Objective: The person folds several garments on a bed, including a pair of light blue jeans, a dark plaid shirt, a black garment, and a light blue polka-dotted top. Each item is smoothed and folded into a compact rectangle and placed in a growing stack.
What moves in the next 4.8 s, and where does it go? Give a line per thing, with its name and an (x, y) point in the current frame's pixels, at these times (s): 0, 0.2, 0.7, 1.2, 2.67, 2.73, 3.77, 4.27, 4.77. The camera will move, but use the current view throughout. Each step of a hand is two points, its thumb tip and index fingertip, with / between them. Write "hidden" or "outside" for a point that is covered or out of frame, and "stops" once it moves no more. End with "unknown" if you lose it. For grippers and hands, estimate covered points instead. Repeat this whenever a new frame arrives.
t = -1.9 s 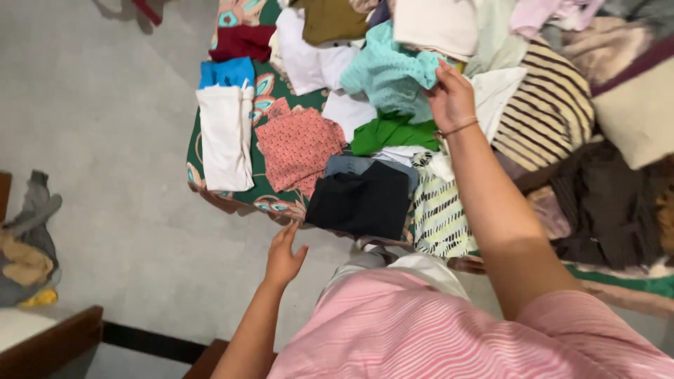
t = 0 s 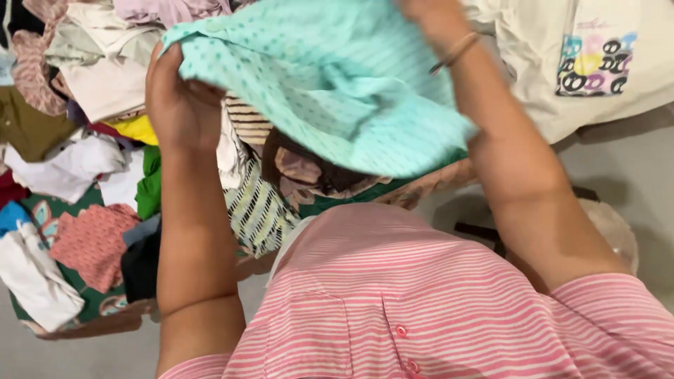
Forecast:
light blue polka-dotted top: (337, 84) (345, 98) (355, 101) (363, 107) (349, 84) (338, 91) (350, 65) (299, 97) (306, 97)
left hand: (172, 52)/(187, 38) (199, 94)/(209, 92) (311, 144)/(302, 109) (254, 130)/(258, 126) (187, 103)/(195, 94) (190, 101)/(198, 93) (80, 109)/(93, 61) unknown
right hand: (399, 9)/(404, 19) (403, 94)/(408, 79) (407, 180)/(406, 183) (478, 142)/(484, 144) (459, 22)/(449, 28) (437, 38)/(427, 38) unknown

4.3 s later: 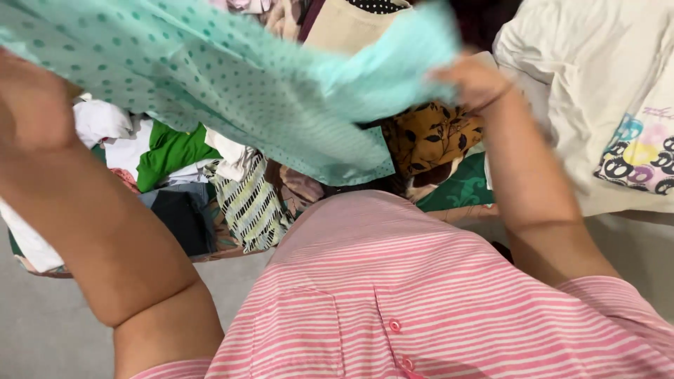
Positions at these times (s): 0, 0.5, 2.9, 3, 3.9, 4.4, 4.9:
light blue polka-dotted top: (274, 89) (270, 93) outside (359, 57) (343, 102) (325, 115) (325, 110)
right hand: (433, 76)/(425, 66) (430, 47)/(433, 52) (665, 27)/(642, 1) (574, 66)/(554, 44) (446, 192)/(451, 195) (429, 88)/(428, 83) (454, 83)/(453, 67)

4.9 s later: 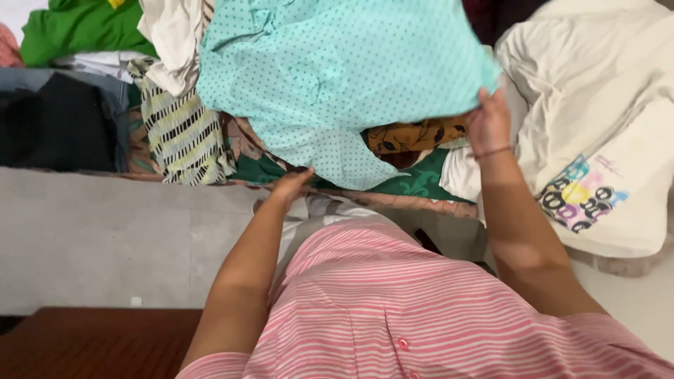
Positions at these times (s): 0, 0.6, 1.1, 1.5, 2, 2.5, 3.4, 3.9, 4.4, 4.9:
light blue polka-dotted top: (337, 63) (344, 94) (357, 88) (362, 86) (350, 48) (357, 36) (355, 36) (351, 32) (339, 37) (346, 63)
left hand: (313, 168)/(310, 176) (283, 178)/(290, 174) (282, 201)/(290, 206) (244, 161)/(252, 160) (232, 45)/(232, 42) (244, 65)/(248, 61) (298, 83)/(304, 76) (299, 78)/(293, 37) (254, 111)/(266, 74) (274, 145)/(281, 104)
right hand: (481, 88)/(484, 71) (465, 127)/(460, 117) (432, 168)/(433, 169) (458, 122)/(451, 119) (451, 45)/(446, 42) (303, 106)/(298, 102) (353, 114)/(343, 88) (415, 84)/(417, 64) (417, 98)/(395, 82) (424, 143)/(409, 118)

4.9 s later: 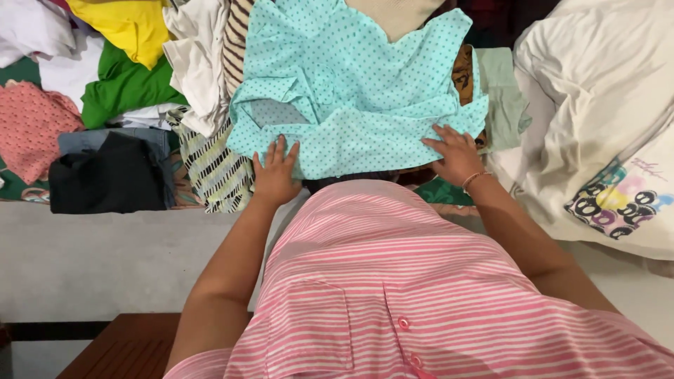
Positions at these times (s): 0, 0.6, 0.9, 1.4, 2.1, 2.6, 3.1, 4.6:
light blue polka-dotted top: (353, 97) (369, 87) (373, 87) (354, 86) (342, 123) (324, 114) (358, 115) (250, 150)
left hand: (294, 180)/(297, 142) (290, 44)/(264, 8) (295, 19)/outside (234, 25)/(235, 7) (280, 141)/(268, 129) (284, 157)/(275, 144) (276, 155)/(272, 154) (177, 159)/(202, 142)
right hand: (439, 161)/(421, 139) (432, 47)/(429, 19) (438, 39)/(440, 28) (460, 62)/(464, 50) (347, 85)/(349, 67) (275, 31)/(281, 30) (431, 111)/(418, 98) (287, 193)/(278, 174)

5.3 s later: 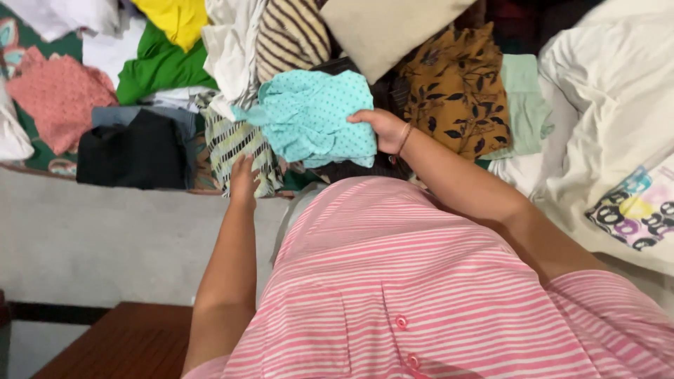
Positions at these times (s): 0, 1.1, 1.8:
light blue polka-dotted top: (316, 116) hidden (499, 56)
left hand: (250, 157)/(244, 154) (307, 166)/(292, 157) (308, 154)/(291, 140)

